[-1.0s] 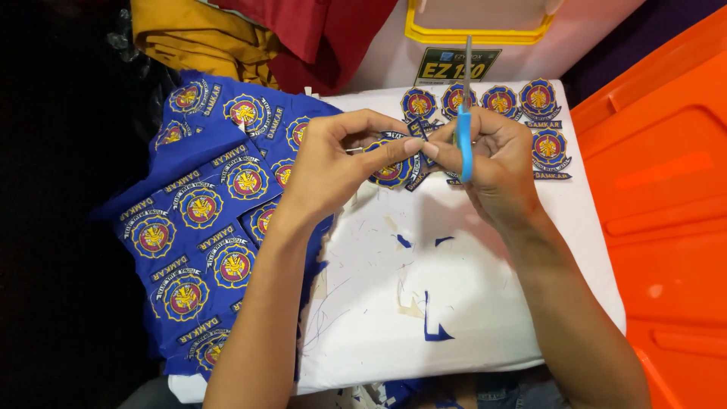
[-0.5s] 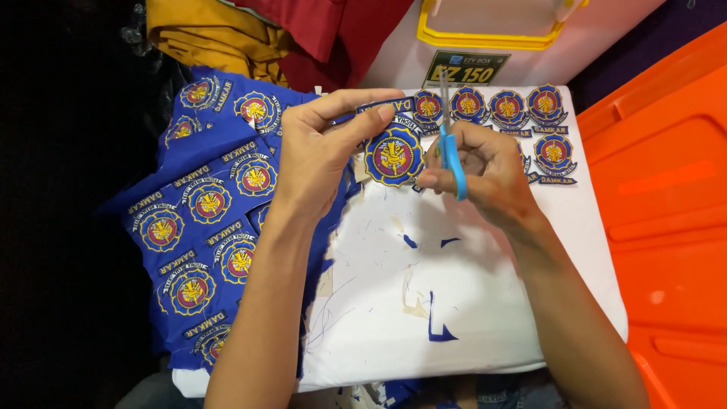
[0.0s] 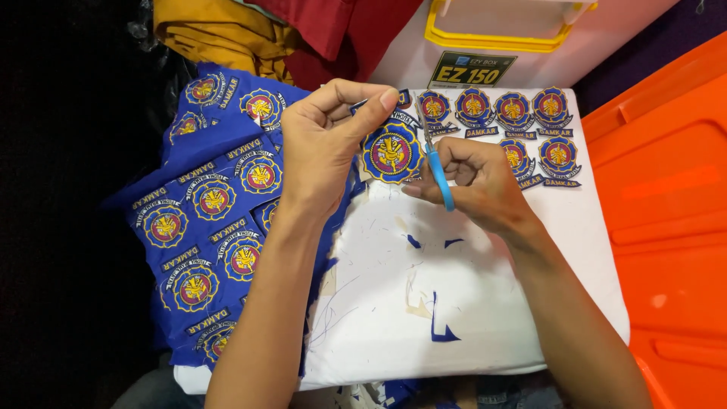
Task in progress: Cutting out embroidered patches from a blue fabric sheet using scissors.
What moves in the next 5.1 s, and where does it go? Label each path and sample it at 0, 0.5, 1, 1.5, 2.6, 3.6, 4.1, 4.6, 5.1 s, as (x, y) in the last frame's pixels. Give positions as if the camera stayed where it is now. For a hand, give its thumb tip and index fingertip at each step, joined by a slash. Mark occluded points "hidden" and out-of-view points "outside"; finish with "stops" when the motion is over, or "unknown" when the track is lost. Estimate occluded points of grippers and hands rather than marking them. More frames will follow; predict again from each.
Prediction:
blue-handled scissors: (432, 156) (430, 155) (431, 153) (468, 128) (521, 105) (445, 154) (449, 149) (464, 140) (498, 115)
round embroidered DAMKAR patch: (392, 145) (394, 144) (395, 143) (400, 144) (430, 152) (409, 114) (412, 114) (415, 114) (445, 149)
left hand: (391, 98)/(389, 94) (395, 96)/(395, 93) (395, 97)/(393, 93) (398, 102)/(400, 99) (419, 152)/(427, 126) (406, 115)/(402, 97) (408, 117)/(406, 99) (404, 110)/(403, 94) (438, 143)/(433, 118)
right hand: (407, 190)/(449, 186) (404, 191)/(453, 186) (405, 188)/(456, 186) (429, 162)/(442, 167) (472, 130)/(471, 121) (455, 195)/(446, 209) (468, 184)/(451, 208) (492, 171)/(463, 204) (453, 139)/(490, 148)

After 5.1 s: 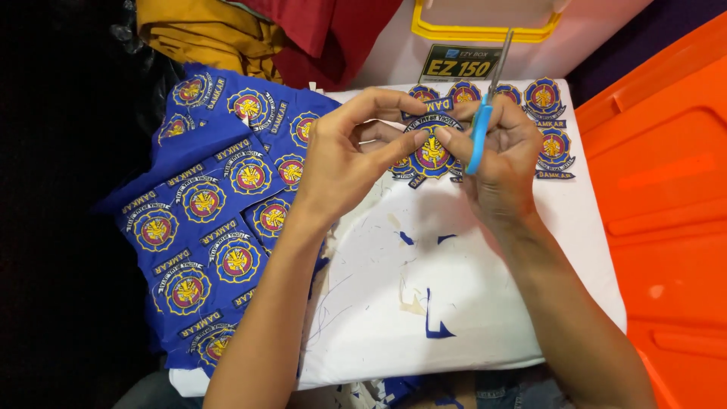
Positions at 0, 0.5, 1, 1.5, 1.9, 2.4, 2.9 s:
blue-handled scissors: (486, 107) (471, 117) (470, 116) (446, 143) (421, 153) stops
round embroidered DAMKAR patch: (433, 143) (434, 150) (431, 150) (398, 141) (392, 135) (396, 130) (403, 125)
left hand: (425, 137)/(419, 112) (418, 131)/(419, 122) (409, 127)/(406, 130) (385, 108)/(384, 113) (374, 104)/(375, 108) (373, 106)/(373, 110) (375, 111)/(374, 111)
right hand: (442, 133)/(480, 141) (432, 140)/(474, 152) (430, 137)/(476, 151) (444, 177)/(449, 202) (432, 170)/(432, 215) (432, 170)/(431, 218) (427, 174)/(434, 210)

